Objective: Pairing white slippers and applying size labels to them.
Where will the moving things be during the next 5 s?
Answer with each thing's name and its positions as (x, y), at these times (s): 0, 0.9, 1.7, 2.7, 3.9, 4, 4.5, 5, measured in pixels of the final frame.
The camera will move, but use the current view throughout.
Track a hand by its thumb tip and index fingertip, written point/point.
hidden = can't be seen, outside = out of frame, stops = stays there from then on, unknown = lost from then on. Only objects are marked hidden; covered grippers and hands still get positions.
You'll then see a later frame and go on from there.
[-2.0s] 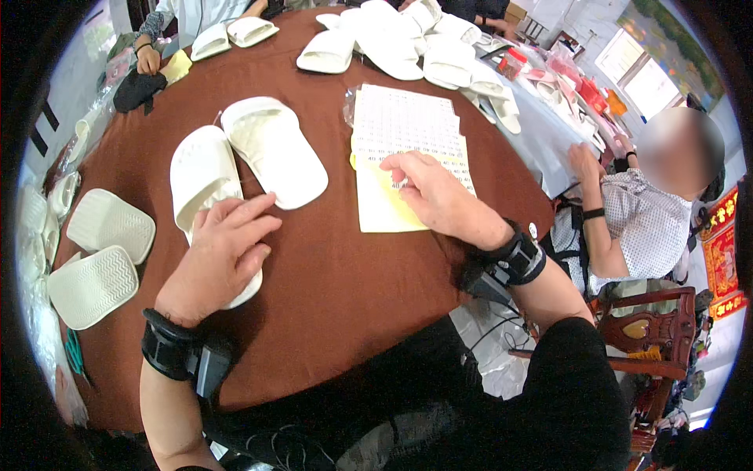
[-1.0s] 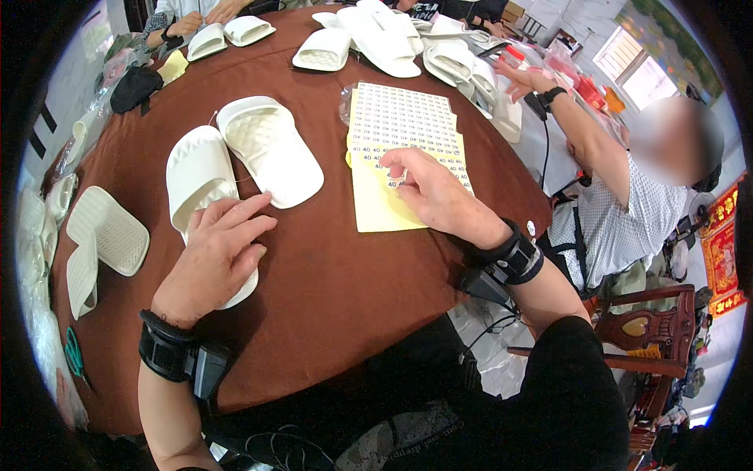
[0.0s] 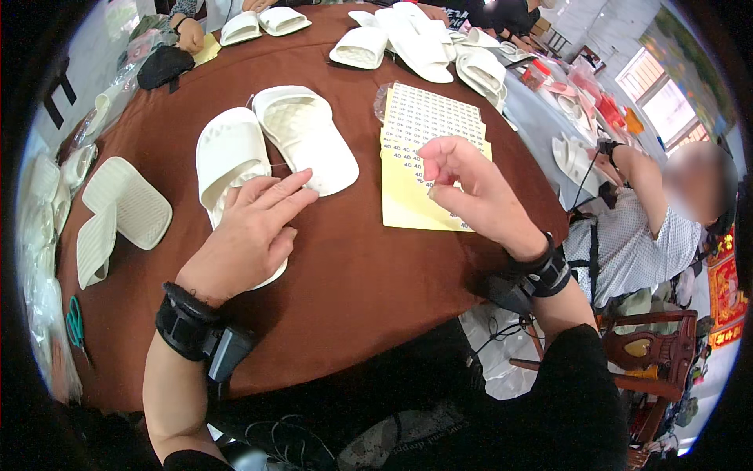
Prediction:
pair of white slippers: (269, 157) (269, 157) (269, 157) (255, 166) (252, 124) (254, 126) (271, 98) (304, 74)
small size 40 sticker: (429, 184) (330, 153) (327, 153) hidden hidden hidden hidden hidden
left hand: (279, 235)/(307, 197) (283, 238)/(308, 208) (280, 233)/(305, 200) (200, 197)/(203, 157) (197, 171)/(181, 134) (195, 168)/(177, 135) (192, 157)/(179, 132) (181, 155)/(173, 129)
right hand: (433, 190)/(421, 155) (347, 136)/(322, 126) (344, 135)/(325, 125) (303, 188)/(304, 116) (302, 155)/(294, 133) (294, 165)/(290, 134) (303, 148)/(297, 110) (340, 104)/(341, 81)

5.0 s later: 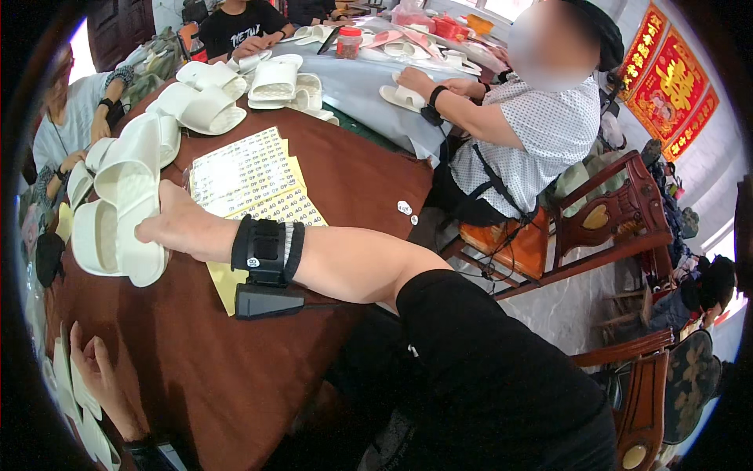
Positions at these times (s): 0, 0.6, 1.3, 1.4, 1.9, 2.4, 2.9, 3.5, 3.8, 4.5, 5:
pair of white slippers: (124, 210) (133, 189) (221, 57) (256, 75) stops
pair of white slippers: (89, 412) (89, 412) (89, 412) (89, 412) (89, 412) (89, 412) (90, 416) hidden (143, 400) (187, 401) (214, 408)
left hand: (91, 339)/(75, 322) (106, 338)/(84, 318) (110, 335)/(86, 314) (109, 333)/(85, 312) (106, 322)/(81, 307) (106, 345)/(76, 328) (101, 413)/(82, 385) unknown
right hand: (142, 235)/(139, 207) (137, 219)/(137, 193) (212, 51)/(214, 70) (222, 69)/(226, 83) (295, 166)/(288, 162) (340, 178)/(330, 174) (330, 185)/(321, 183) (319, 179)/(312, 173) (317, 182)/(310, 176) (302, 209)/(287, 195) (245, 332)/(204, 319)

